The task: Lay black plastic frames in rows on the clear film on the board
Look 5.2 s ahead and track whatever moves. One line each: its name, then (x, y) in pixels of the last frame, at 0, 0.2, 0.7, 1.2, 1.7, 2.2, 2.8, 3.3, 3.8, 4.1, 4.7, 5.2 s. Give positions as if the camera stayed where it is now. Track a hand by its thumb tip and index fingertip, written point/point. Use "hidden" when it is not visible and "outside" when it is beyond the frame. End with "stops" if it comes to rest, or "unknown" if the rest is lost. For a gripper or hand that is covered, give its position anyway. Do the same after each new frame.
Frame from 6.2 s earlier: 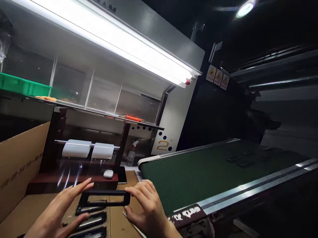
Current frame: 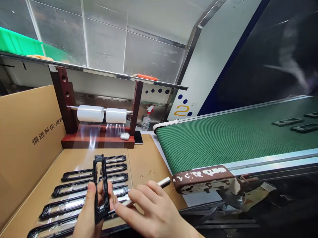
black plastic frame: (101, 188) (101, 188) (104, 189) (104, 188) (104, 189) (102, 190) (108, 199) (106, 215) outside outside (84, 173) (83, 165)
silver utility knife: (139, 196) (139, 195) (140, 195) (140, 197) (139, 197) (146, 176) (152, 181) stops
left hand: (95, 178)/(112, 188) (97, 179)/(112, 184) (100, 178)/(115, 186) (105, 179)/(115, 181) (103, 178)/(114, 184) (95, 178)/(113, 197) (103, 188)/(117, 197) (109, 219)/(110, 198) outside/(80, 225) outside/(76, 230) (51, 154)/(55, 147) (71, 150)/(75, 150)
right hand: (125, 205)/(118, 203) (125, 203)/(119, 202) (126, 205)/(118, 202) (127, 206)/(119, 201) (131, 208)/(118, 202) (143, 176)/(139, 170) (101, 233)/(113, 181) (122, 223)/(124, 201) outside/(117, 227) outside/(112, 237) (97, 182)/(98, 174) (95, 167)/(95, 160)

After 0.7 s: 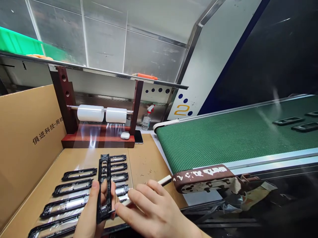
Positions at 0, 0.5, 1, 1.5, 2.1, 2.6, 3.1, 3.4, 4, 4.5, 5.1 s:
black plastic frame: (104, 188) (105, 188) (105, 188) (102, 189) (108, 198) (106, 214) outside outside (85, 172) (83, 165) (84, 164)
silver utility knife: (140, 194) (141, 196) (140, 196) (146, 175) (151, 180) stops
left hand: (101, 177)/(115, 185) (105, 178)/(115, 180) (103, 177)/(114, 183) (95, 177)/(114, 196) (103, 187)/(117, 197) (109, 218)/(111, 197) outside/(81, 224) outside/(77, 229) (51, 153)/(55, 147) (71, 149)/(76, 149) (71, 149)/(73, 147)
right hand: (126, 204)/(118, 201) (127, 205)/(119, 201) (132, 208)/(119, 201) (143, 175)/(139, 169) (102, 232)/(113, 180) (122, 222)/(124, 200) outside/(118, 226) outside/(113, 236) (98, 182)/(98, 173) (95, 166)/(95, 160) (95, 165)/(96, 157)

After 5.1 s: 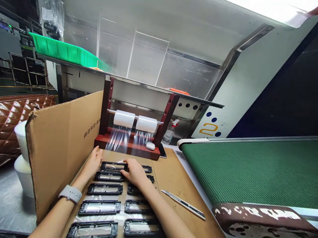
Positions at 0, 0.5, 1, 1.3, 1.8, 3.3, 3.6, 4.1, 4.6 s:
silver utility knife: (184, 204) (184, 204) (184, 204) (184, 204) (184, 204) (184, 204) (184, 204) (183, 194) hidden
left hand: (103, 149)/(103, 147) (114, 177)/(116, 166) (105, 155)/(104, 155) (105, 154)/(105, 157) (105, 153)/(105, 157) (108, 152)/(109, 149) (116, 178)/(117, 167) (117, 178)/(123, 168) (125, 224)/(134, 198)
right hand: (122, 170)/(123, 162) (153, 172)/(151, 167) (132, 173)/(130, 165) (120, 171)/(119, 161) (119, 171)/(118, 164) (123, 166)/(123, 161) (169, 185)/(166, 183) (186, 197)/(181, 194) (142, 216)/(138, 210)

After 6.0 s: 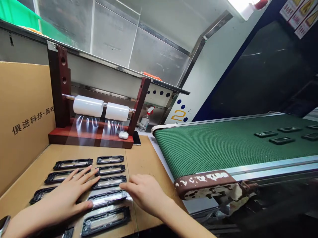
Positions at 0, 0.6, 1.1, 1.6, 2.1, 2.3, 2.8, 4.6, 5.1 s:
silver utility knife: hidden hidden (137, 188) (132, 179) (129, 172) (127, 170) hidden hidden hidden
left hand: (92, 199)/(101, 177) (93, 201)/(101, 178) (93, 201)/(100, 177) (96, 180)/(102, 165) (96, 181)/(101, 166) (96, 181)/(101, 165) (97, 168)/(101, 155) unknown
right hand: (128, 188)/(123, 185) (118, 186)/(114, 185) (141, 183)/(138, 182) (111, 173)/(108, 171) (121, 172)/(117, 171) (130, 171)/(127, 171) (125, 163)/(121, 162) (40, 233)/(33, 224) (67, 224)/(60, 219)

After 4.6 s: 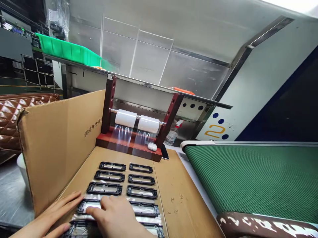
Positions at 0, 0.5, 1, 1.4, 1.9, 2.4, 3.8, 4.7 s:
silver utility knife: hidden hidden (128, 219) (129, 210) (130, 201) (131, 192) (128, 173) hidden
right hand: (92, 220)/(88, 210) (110, 221)/(105, 213) (135, 218)/(129, 214) (100, 195)/(96, 190) (121, 196)/(115, 193) (138, 189)/(131, 189) (135, 175)/(128, 173) (123, 168)/(117, 168)

